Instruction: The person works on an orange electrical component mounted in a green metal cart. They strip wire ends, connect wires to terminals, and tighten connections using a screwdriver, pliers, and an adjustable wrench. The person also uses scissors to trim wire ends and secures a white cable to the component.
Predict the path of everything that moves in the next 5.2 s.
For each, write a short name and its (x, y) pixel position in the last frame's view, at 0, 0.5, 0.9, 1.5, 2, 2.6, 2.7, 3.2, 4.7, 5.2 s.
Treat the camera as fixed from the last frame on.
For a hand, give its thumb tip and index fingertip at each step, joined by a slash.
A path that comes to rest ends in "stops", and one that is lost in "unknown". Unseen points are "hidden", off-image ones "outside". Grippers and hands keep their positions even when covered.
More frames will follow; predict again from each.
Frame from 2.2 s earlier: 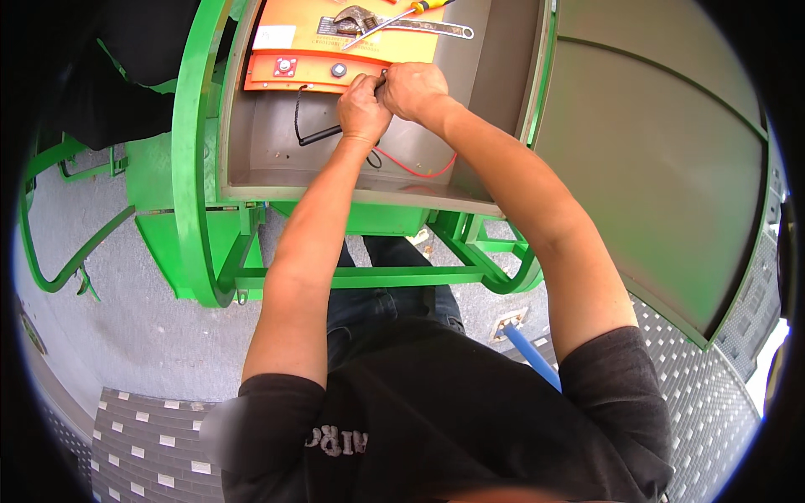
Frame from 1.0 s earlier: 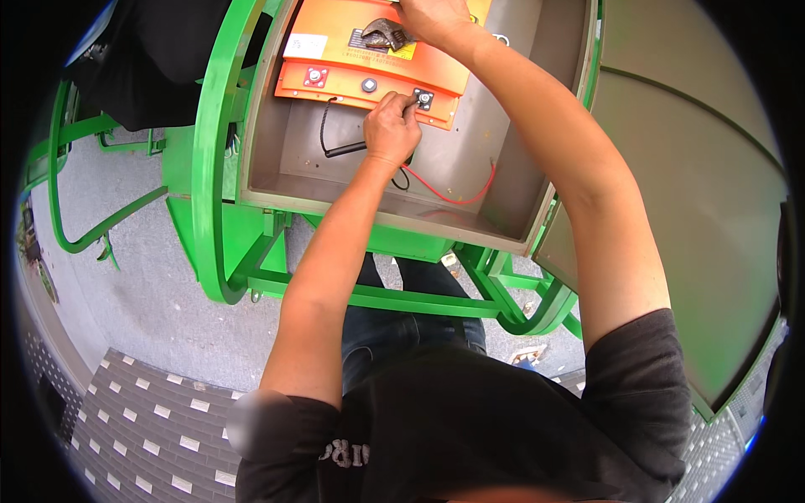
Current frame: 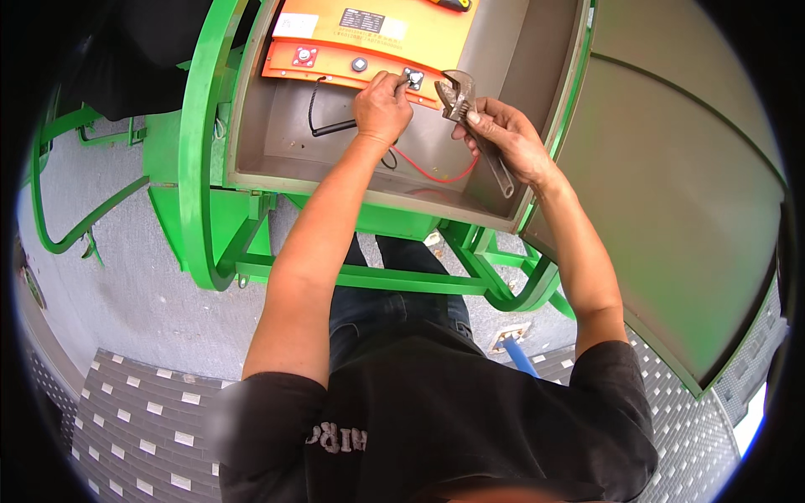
adjustable wrench: (479, 132) (497, 94) (475, 73) (458, 71) (456, 74) (425, 126) (417, 116) (416, 151) (454, 74) (443, 104)
right hand: (465, 108)/(452, 113) (454, 80)/(461, 79) (453, 69)/(460, 67) (457, 73)/(449, 67) (456, 74)/(461, 70) (429, 76)/(423, 91) (430, 75)/(419, 85) (439, 82)/(431, 93) (467, 78)/(458, 67) (450, 82)/(460, 98)

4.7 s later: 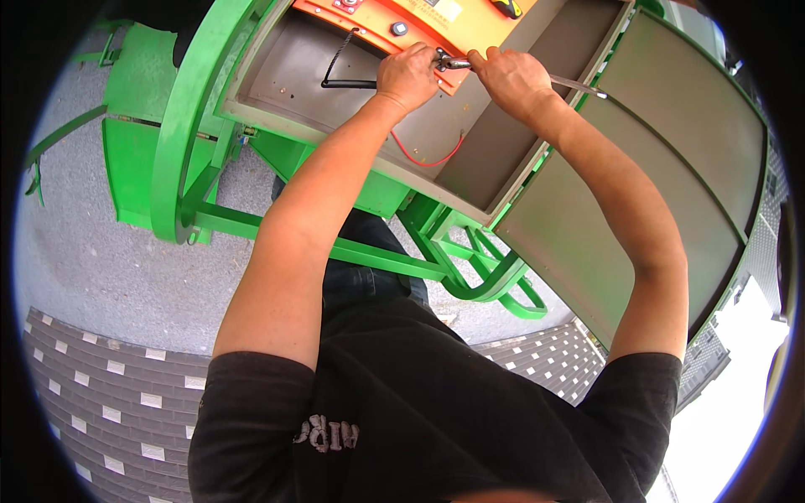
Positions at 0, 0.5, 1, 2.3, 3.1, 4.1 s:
adjustable wrench: (521, 74) (500, 98) (460, 89) (516, 73) (520, 79) (460, 55)
right hand: (492, 76)/(486, 63) (474, 74)/(478, 91) (450, 58)/(436, 56) (486, 67)/(483, 63) (482, 73)/(485, 73) (459, 42)/(452, 40)

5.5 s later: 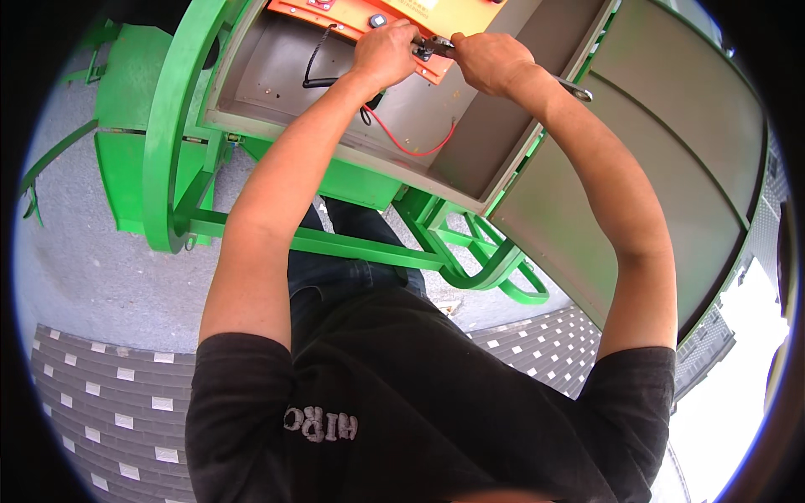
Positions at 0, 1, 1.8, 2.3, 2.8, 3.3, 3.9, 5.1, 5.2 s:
adjustable wrench: (506, 65) (493, 87) (472, 97) (455, 99) (462, 144) (437, 116) (438, 114) (407, 120) (402, 120)
thin black wire: (365, 116) hidden (367, 115) (367, 114) (358, 100) stops
silver terminal bolt: (424, 47) (432, 51) (425, 50) (422, 53) (415, 47) (410, 45) (407, 44) (414, 46) (416, 47)
left hand: (412, 45)/(414, 39) (414, 49)/(418, 45) (412, 48)/(415, 44) (409, 46)/(414, 42) (400, 47)/(403, 41) (390, 44)/(388, 38) (390, 45)/(389, 38) (391, 42)/(395, 38) (393, 42)/(396, 39)
right hand: (470, 59)/(468, 53) (437, 47)/(462, 76) (443, 41)/(437, 69) (440, 41)/(429, 61) (446, 89)/(435, 109) (426, 63)/(410, 73) (422, 69)/(412, 74) (411, 67)/(401, 78) (410, 66)/(399, 75)

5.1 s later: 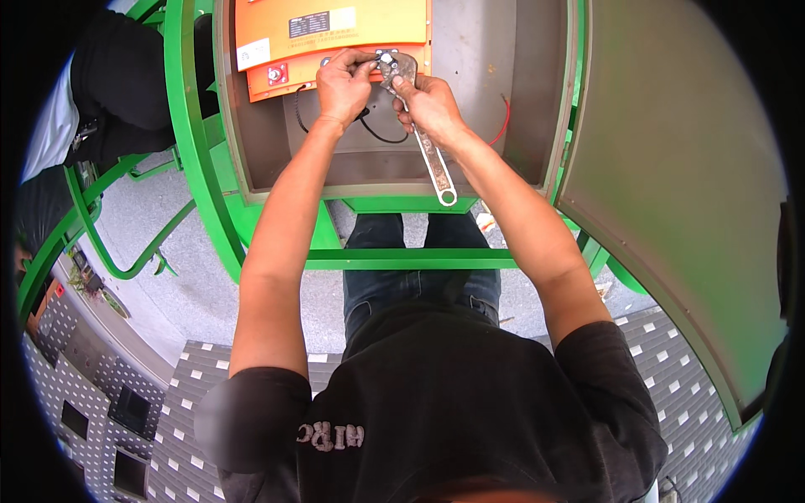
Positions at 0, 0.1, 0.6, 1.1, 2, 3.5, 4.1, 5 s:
adjustable wrench: (419, 130) (412, 132) (383, 136) (362, 132) (497, 208) (481, 80) (477, 80) (472, 81)
white-handled scissors: hidden hidden hidden hidden hidden hidden (233, 152) (249, 167)
thin black wire: (369, 128) (368, 128) (359, 117) (353, 109) (358, 119) (358, 80) (360, 119) (360, 119)
left hand: (371, 63)/(372, 57) (371, 62)/(373, 58) (365, 67)/(376, 53) (361, 69)/(375, 54) (364, 58)/(356, 57) (380, 117)/(365, 112) (249, 179)/(249, 181) (252, 170)/(256, 172)
right hand: (392, 79)/(392, 93) (390, 79)/(387, 92) (383, 78)/(374, 91) (379, 76)/(365, 87) (509, 152)/(494, 160) (489, 56)/(497, 57) (355, 258)/(353, 246) (357, 248)/(357, 247)

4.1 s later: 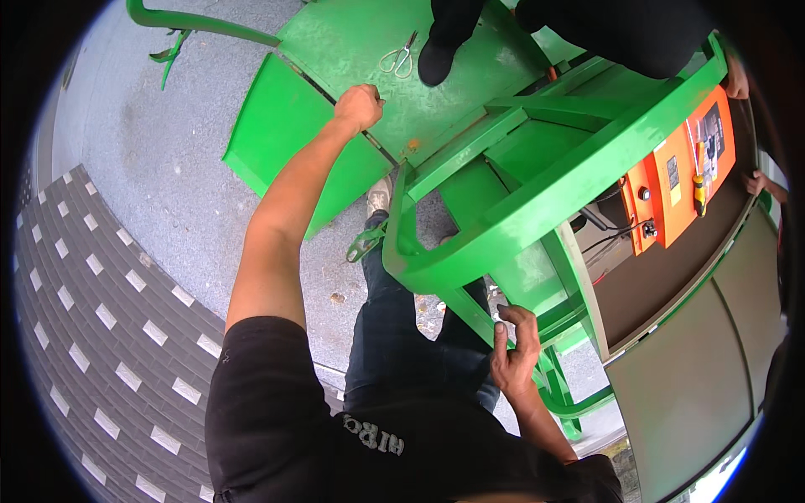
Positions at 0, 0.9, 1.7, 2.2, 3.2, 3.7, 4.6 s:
white-handled scissors: (402, 55) (375, 81) (622, 372) (637, 320) (617, 245) (622, 241) (623, 233)
thin black wire: (609, 239) (609, 239) (609, 239) (586, 210) (590, 217) stops
left hand: (380, 95)/(370, 95) (372, 87)/(373, 92) (580, 392)/(585, 384) (619, 194)/(607, 190) (622, 196)/(616, 197) (626, 196)/(624, 202) (624, 204)/(624, 205)
right hand: (503, 323)/(505, 310) (476, 302)/(470, 297) (605, 372)/(591, 361) (642, 319)/(605, 317) (615, 242)/(587, 259) (621, 233)/(598, 253) (629, 228)/(596, 246)

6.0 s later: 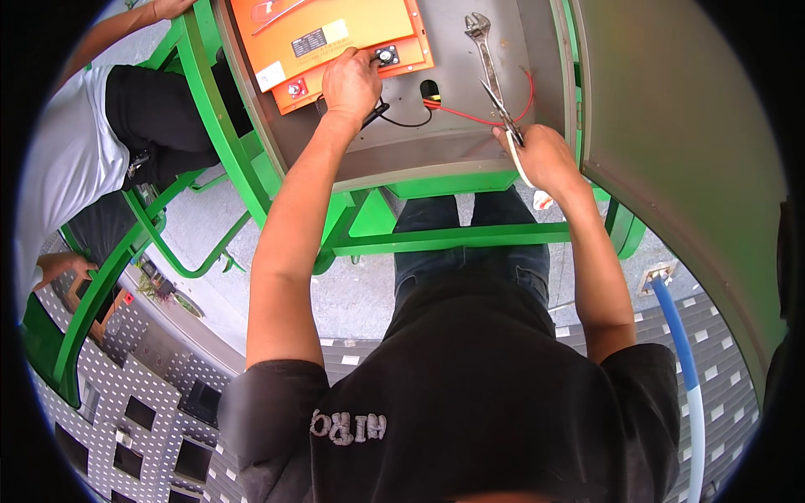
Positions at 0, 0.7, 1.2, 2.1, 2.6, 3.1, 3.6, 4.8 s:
white-handled scissors: (509, 130) (508, 162) (409, 220) (341, 242) (353, 137) (381, 105) (369, 102) (371, 92)
thin black wire: (386, 118) (401, 106) (382, 96) (382, 96) (382, 96) (377, 74) (390, 110) (397, 113)
clear plastic terminal cover: hidden hidden hidden outside (408, 50) (400, 52) (395, 54) (392, 57)
left hand: (376, 62)/(372, 59) (377, 67)/(374, 60) (386, 188)/(423, 187) (320, 218)/(347, 230) (327, 104)/(352, 99) (383, 73)/(381, 74) (385, 67)/(378, 76) (387, 59)/(382, 64)
right hand: (493, 131)/(527, 155) (492, 169)/(521, 188) (427, 242)/(445, 221) outside (414, 63)/(409, 38) (415, 61)/(415, 37) (406, 64)/(398, 42) (398, 61)/(412, 54)

